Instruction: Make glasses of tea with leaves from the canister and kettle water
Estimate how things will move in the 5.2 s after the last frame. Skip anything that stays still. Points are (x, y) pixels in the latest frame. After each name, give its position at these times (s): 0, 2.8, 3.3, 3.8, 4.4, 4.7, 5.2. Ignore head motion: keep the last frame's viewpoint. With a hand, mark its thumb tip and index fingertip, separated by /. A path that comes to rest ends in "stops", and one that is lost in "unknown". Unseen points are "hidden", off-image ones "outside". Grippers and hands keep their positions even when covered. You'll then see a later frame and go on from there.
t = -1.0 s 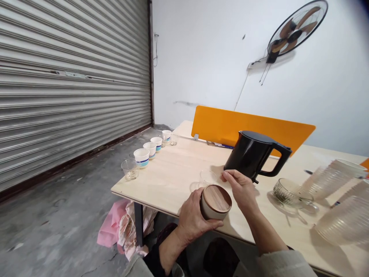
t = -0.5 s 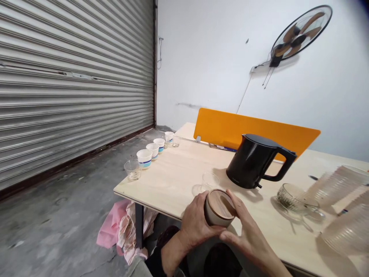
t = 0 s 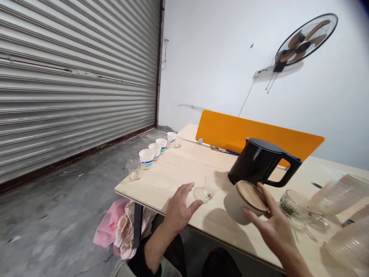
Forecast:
beige tea canister with wooden lid: (245, 202) (212, 166) stops
black electric kettle: (255, 165) hidden (287, 223) (283, 234) (272, 219) stops
left hand: (201, 202)/(196, 185) (193, 198)/(192, 189) (260, 235)/(237, 196) (269, 232)/(255, 207) (255, 212)/(250, 202) (252, 211)/(249, 202) (249, 212)/(249, 204)

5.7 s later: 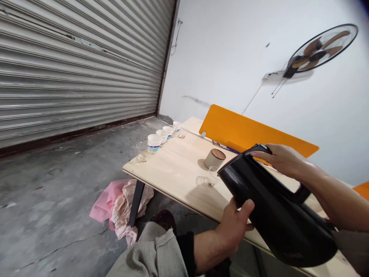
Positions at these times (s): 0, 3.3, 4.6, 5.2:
black electric kettle: (270, 208) (254, 164) stops
left hand: (253, 199)/(250, 196) (202, 180)/(199, 173) (201, 180)/(202, 169) (200, 183)/(201, 175)

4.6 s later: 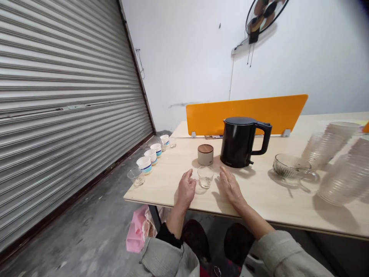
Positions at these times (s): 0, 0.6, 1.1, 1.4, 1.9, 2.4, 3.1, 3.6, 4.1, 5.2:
left hand: (194, 179)/(193, 168) (196, 182)/(197, 174) (197, 182)/(196, 174) (197, 182)/(197, 176) (198, 182)/(197, 175) (198, 182)/(196, 175) (198, 183)/(201, 175) (198, 184)/(199, 175) stops
right hand: (221, 173)/(218, 167) (216, 182)/(217, 174) (215, 183)/(216, 174) (214, 183)/(216, 174) (215, 186)/(219, 175) unknown

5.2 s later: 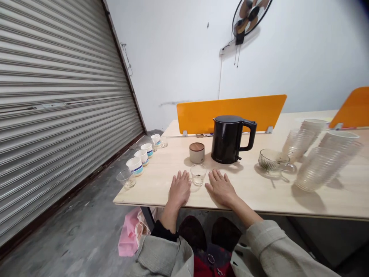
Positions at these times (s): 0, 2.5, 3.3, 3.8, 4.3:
small gold spoon: hidden (257, 151) (198, 172) stops
right hand: (207, 184)/(210, 173) (277, 158)/(272, 154) (201, 165)/(202, 171) (202, 165)/(202, 170) (206, 162)/(205, 166)

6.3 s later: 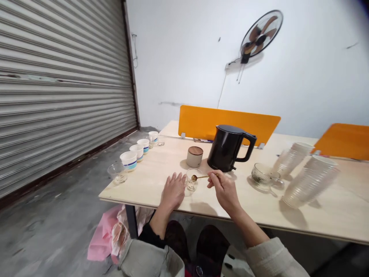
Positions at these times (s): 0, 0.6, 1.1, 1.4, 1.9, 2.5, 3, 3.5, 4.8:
small gold spoon: (202, 177) (274, 175) stops
right hand: (212, 173)/(208, 176) (279, 168)/(277, 169) (259, 187)/(263, 180) (212, 186)/(211, 177) (203, 189)/(206, 179) unknown

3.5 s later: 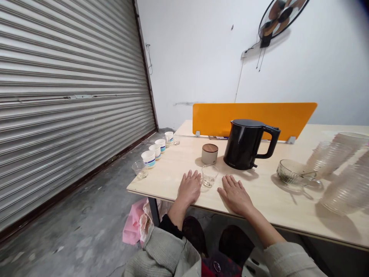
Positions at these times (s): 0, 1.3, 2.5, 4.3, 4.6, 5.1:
clear plastic cup: (209, 176) (209, 176) (209, 176) hidden (200, 168) (174, 146)

